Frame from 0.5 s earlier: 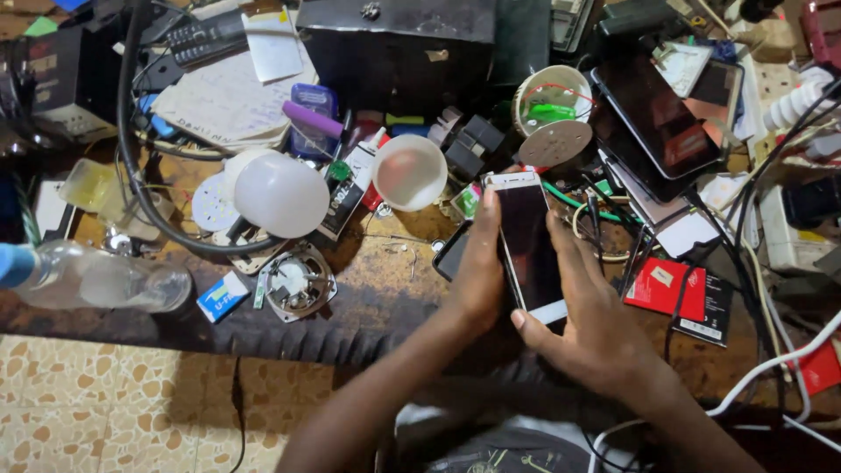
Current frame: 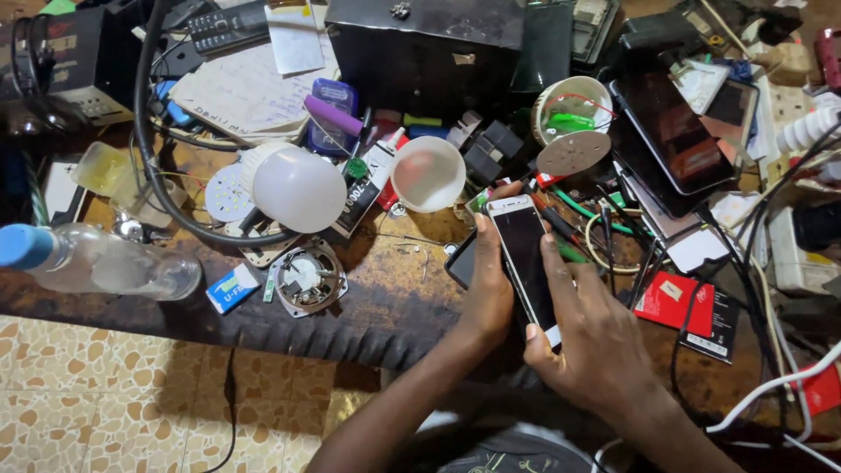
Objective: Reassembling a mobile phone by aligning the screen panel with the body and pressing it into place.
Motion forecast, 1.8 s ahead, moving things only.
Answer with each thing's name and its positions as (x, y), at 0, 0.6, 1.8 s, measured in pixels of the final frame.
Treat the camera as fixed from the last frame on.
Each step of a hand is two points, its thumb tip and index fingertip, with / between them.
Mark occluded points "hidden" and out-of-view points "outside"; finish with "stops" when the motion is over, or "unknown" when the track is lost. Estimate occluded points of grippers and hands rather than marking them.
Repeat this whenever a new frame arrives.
white-fronted phone screen assembly with battery: (528, 269) (543, 277) (645, 271)
black phone housing panel: (515, 289) (524, 293) (532, 280)
left hand: (479, 217)/(520, 189) (494, 220)/(544, 201) (482, 219)/(532, 199)
right hand: (531, 331)/(548, 236) (548, 338)/(563, 245) (725, 282)/(615, 261)

